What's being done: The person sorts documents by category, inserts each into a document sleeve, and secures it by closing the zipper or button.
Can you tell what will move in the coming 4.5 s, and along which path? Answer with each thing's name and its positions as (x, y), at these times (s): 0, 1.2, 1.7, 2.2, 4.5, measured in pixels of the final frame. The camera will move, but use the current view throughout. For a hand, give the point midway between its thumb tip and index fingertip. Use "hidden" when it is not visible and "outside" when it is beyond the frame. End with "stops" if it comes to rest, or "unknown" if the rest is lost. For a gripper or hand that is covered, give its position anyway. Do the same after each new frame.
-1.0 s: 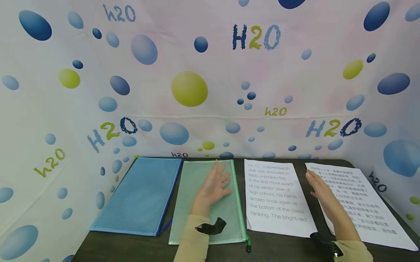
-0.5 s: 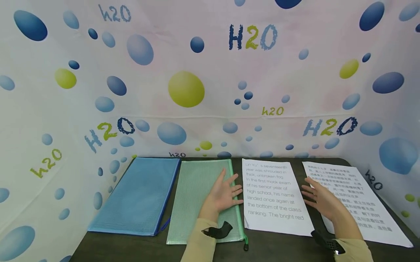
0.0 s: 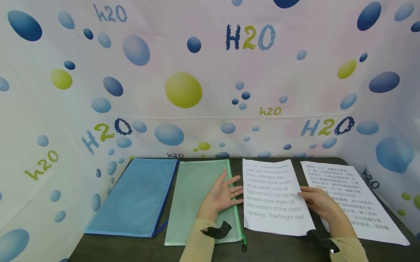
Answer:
white English text document: (273, 195) (285, 184) (293, 183) (290, 184) (277, 193)
green mesh zipper sleeve: (204, 200) (204, 200) (204, 200) (204, 200) (211, 195)
left hand: (233, 174) (237, 178) (236, 194) (234, 207) (234, 199)
right hand: (298, 191) (309, 184) (319, 184) (317, 184) (300, 186)

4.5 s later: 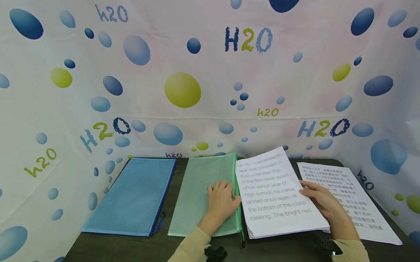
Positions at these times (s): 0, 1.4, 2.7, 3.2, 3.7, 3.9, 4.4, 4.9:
white English text document: (273, 192) (266, 188) (262, 187) (260, 186) (255, 185) (251, 186) (243, 187) (235, 187)
right hand: (296, 186) (293, 183) (289, 179) (288, 179) (284, 181) (279, 181) (269, 184) (260, 186)

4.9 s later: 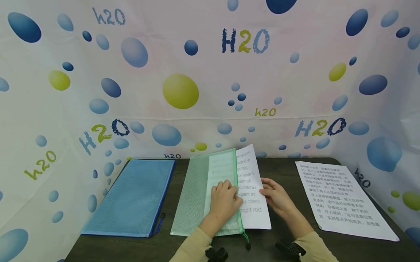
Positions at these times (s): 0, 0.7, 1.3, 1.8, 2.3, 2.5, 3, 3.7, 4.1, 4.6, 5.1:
white English text document: (234, 186) (222, 186) (219, 187) (220, 188) (214, 189) (212, 190) (212, 190) (209, 190) (206, 189) stops
left hand: (235, 200) (236, 199) (236, 198) (236, 197) (237, 198) (237, 198) (237, 196) (234, 196) (231, 192) stops
right hand: (259, 185) (248, 185) (244, 187) (247, 190) (241, 191) (239, 192) (239, 192) (248, 197) (246, 208) (244, 208) (244, 215)

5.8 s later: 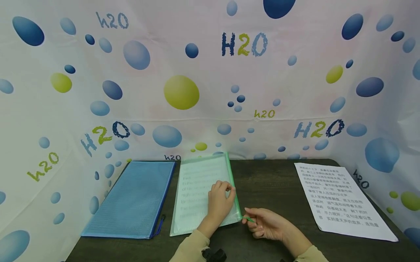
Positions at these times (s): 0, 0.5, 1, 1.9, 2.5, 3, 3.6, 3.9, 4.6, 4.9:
left hand: (234, 191) (230, 196) (237, 220) (235, 220) (236, 223) (236, 225) (239, 228) stops
right hand: (245, 215) (245, 214) (244, 214) (245, 213) (244, 211) (245, 208) (245, 200) (244, 195) (241, 186) (240, 181)

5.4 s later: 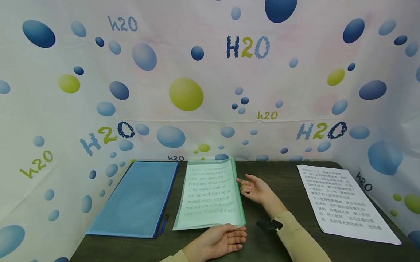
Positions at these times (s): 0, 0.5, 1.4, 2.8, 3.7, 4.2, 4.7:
right hand: (241, 177) (240, 173) (238, 166) (237, 155) (237, 151) (237, 158) (238, 162)

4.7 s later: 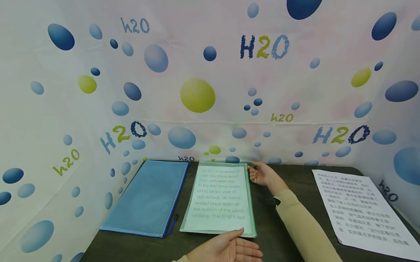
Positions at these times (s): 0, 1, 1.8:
left hand: (252, 240) (233, 224) (186, 189)
right hand: (250, 164) (276, 175) (333, 187)

